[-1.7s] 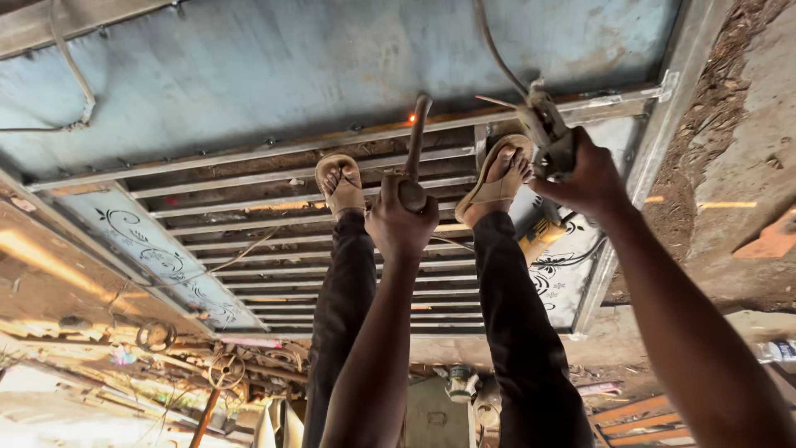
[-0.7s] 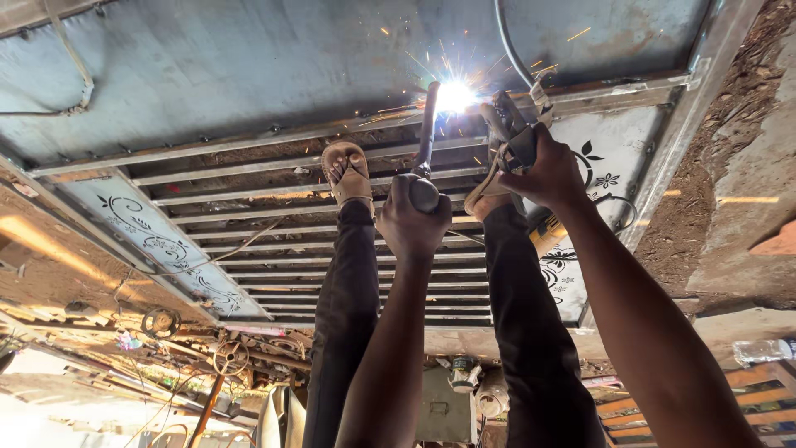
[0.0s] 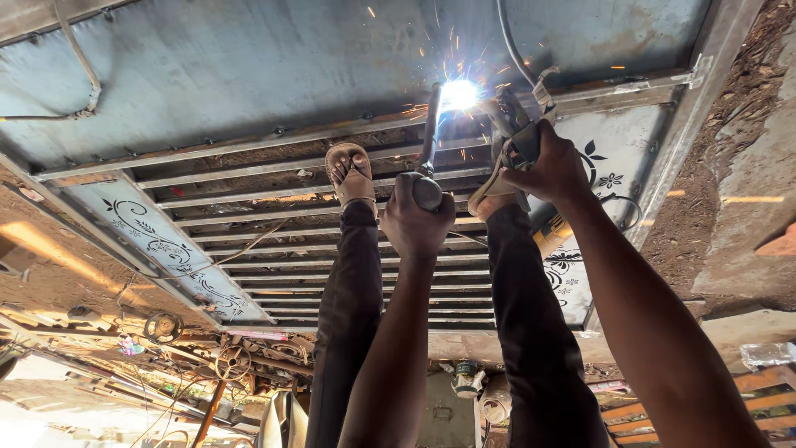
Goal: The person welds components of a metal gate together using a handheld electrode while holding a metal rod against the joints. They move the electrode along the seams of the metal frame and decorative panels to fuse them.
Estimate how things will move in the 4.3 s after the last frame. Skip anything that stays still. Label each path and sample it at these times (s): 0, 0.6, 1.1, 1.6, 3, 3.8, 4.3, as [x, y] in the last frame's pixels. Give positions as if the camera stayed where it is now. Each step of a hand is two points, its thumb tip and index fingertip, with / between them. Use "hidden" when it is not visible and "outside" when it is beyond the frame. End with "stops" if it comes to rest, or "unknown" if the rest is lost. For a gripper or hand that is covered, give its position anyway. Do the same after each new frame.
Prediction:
metal-handled hammer: [429, 148] [430, 146] [432, 145] [435, 149] [557, 122] [547, 120] [546, 120]
welding electrode holder with cable: [516, 126] [513, 123] [517, 123] [773, 178] [602, 124] [601, 117] [597, 117]
left hand: [439, 191]/[420, 179] [441, 191]/[422, 180] [443, 192]/[427, 181] [436, 185]/[420, 177] [554, 157]/[538, 141] [546, 161]/[528, 140] [548, 161]/[530, 135]
right hand: [504, 173]/[530, 135] [502, 168]/[525, 130] [505, 171]/[531, 135] [701, 201]/[764, 177] [582, 167]/[608, 140] [577, 160]/[604, 134] [571, 159]/[600, 134]

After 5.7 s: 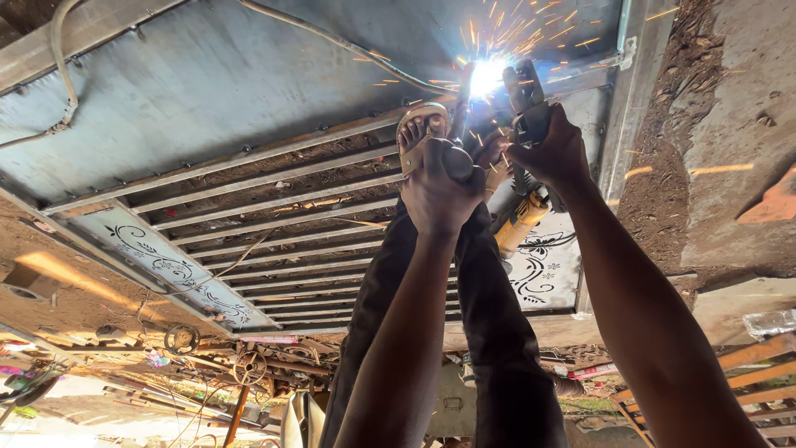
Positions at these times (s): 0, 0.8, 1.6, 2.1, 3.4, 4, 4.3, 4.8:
metal-handled hammer: [460, 123] [459, 122] [470, 123] [543, 102] [509, 89] [519, 86] [513, 88] [511, 88]
welding electrode holder with cable: [527, 103] [528, 99] [612, 136] [616, 123] [578, 114] [562, 104] [553, 105] [551, 104]
left hand: [474, 164]/[441, 130] [470, 165]/[449, 143] [478, 156]/[458, 143] [542, 149]/[537, 127] [524, 130]/[505, 103] [507, 122]/[493, 107] [505, 130]/[491, 109] [504, 133]/[492, 103]
right hand: [508, 147]/[535, 120] [505, 144]/[532, 114] [575, 166]/[617, 144] [586, 159]/[626, 126] [557, 158]/[588, 128] [541, 143]/[567, 115] [537, 147]/[559, 119] [532, 146]/[555, 119]

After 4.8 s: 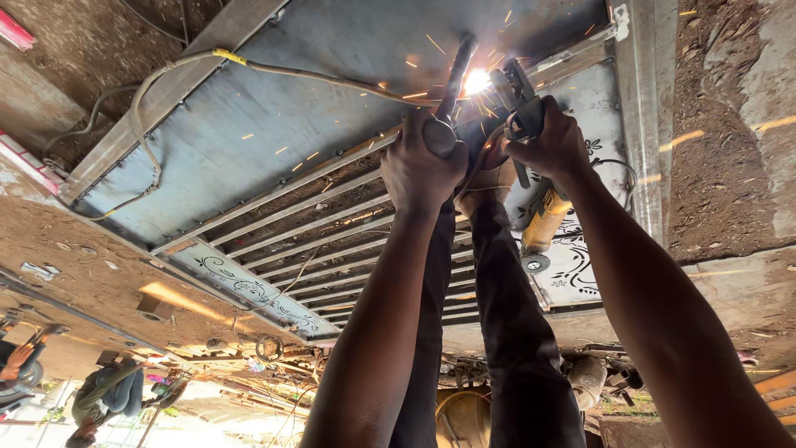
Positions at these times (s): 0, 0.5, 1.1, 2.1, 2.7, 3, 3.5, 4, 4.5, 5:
metal-handled hammer: [449, 100] [452, 99] [482, 99] [495, 84] [487, 85] [487, 86] [485, 85] [486, 85] [487, 83] [512, 82]
welding electrode holder with cable: [521, 101] [532, 96] [603, 94] [580, 68] [568, 68] [568, 68] [568, 66] [569, 63] [572, 61] [624, 102]
left hand: [452, 140]/[433, 116] [455, 137]/[437, 123] [502, 138]/[483, 98] [498, 120]/[475, 93] [492, 123]/[470, 94] [499, 124]/[471, 92] [495, 123]/[474, 99] [502, 123]/[474, 96] [506, 122]/[485, 98] [521, 117]/[503, 88]
right hand: [508, 144]/[530, 114] [512, 141]/[537, 112] [570, 133]/[606, 112] [565, 120]/[591, 82] [552, 117]/[580, 82] [552, 118]/[579, 83] [551, 117]/[583, 80] [552, 113]/[582, 80] [552, 112]/[580, 77] [595, 136]/[642, 96]

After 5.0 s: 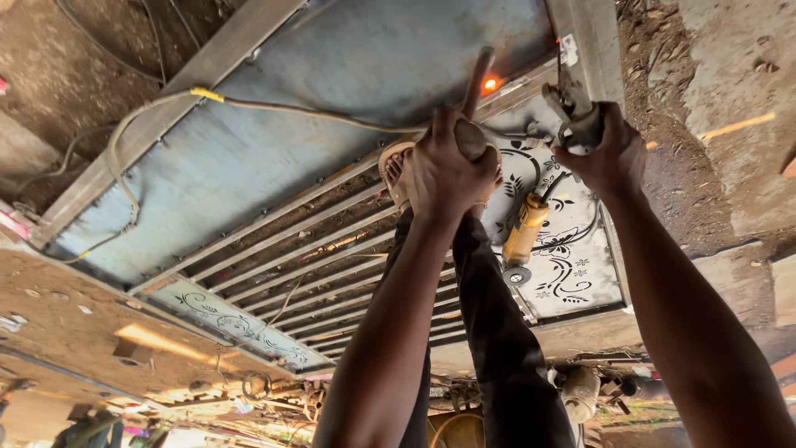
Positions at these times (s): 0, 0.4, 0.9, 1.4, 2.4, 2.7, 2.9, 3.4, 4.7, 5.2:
metal-handled hammer: [470, 106] [493, 69] [484, 63] [488, 49] [483, 48] [481, 49] [480, 51] [481, 50] [503, 80] [491, 97]
welding electrode holder with cable: [576, 116] [545, 130] [515, 121] [509, 114] [509, 119] [507, 121] [507, 121] [510, 115] [541, 173] [508, 166]
left hand: [482, 136]/[463, 111] [496, 91]/[477, 70] [495, 83]/[473, 56] [501, 67]/[477, 43] [509, 69]/[476, 43] [508, 67]/[476, 48] [512, 68]/[481, 48] [512, 71]/[469, 47] [492, 106]/[480, 91] [489, 129]/[475, 111]
right hand: [555, 147]/[591, 109] [536, 163]/[565, 125] [499, 146]/[529, 116] [491, 134]/[522, 108] [501, 115]/[517, 104] [506, 111]/[517, 107] [505, 115]/[517, 102] [508, 111]/[522, 106] [528, 200]/[554, 174] [500, 199]/[522, 174]

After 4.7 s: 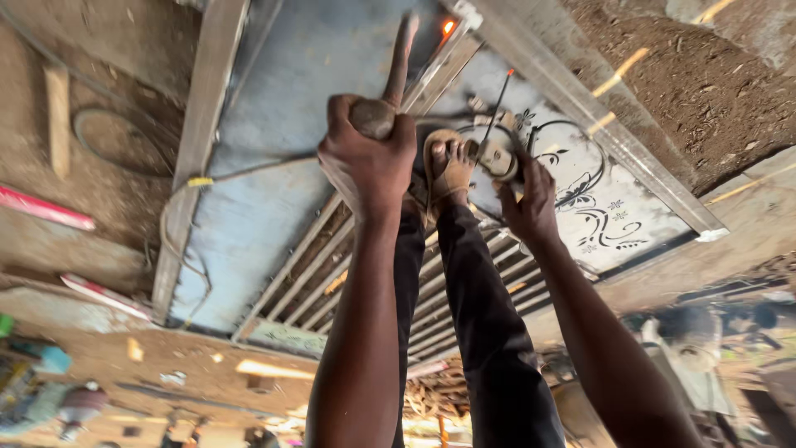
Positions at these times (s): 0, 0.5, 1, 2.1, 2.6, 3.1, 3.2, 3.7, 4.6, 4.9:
metal-handled hammer: [392, 90] [398, 104] [402, 116] [389, 128] stops
welding electrode holder with cable: [500, 151] [470, 153] [445, 162] [416, 118] [420, 114] [410, 126] [409, 130] [410, 124] [412, 118] [413, 116]
left hand: [393, 115]/[373, 107] [408, 133]/[385, 123] [406, 156]/[385, 137] [395, 175]/[377, 160] [392, 172]/[375, 156] [389, 175]/[373, 160] [387, 174]/[372, 159] [378, 169]/[359, 158] stops
right hand: [497, 182]/[512, 148] [473, 187]/[487, 156] [435, 186]/[460, 160] [397, 140]/[427, 124] [397, 141]/[426, 127] [393, 148]/[422, 136] [392, 151]/[422, 139] [394, 150]/[423, 139] [394, 143]/[424, 131] [393, 140]/[425, 128]

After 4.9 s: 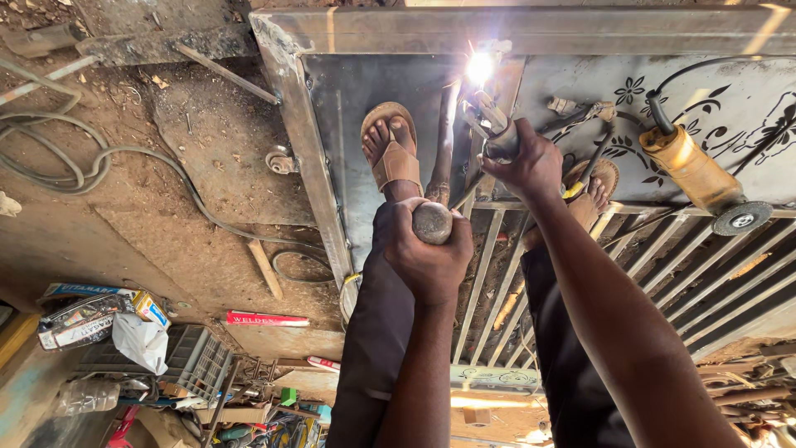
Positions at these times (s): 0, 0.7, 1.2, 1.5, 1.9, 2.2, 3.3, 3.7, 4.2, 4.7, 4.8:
welding electrode holder with cable: [493, 126] [493, 143] [485, 135] [483, 128] [478, 135] [480, 128] [478, 131] [481, 129] stops

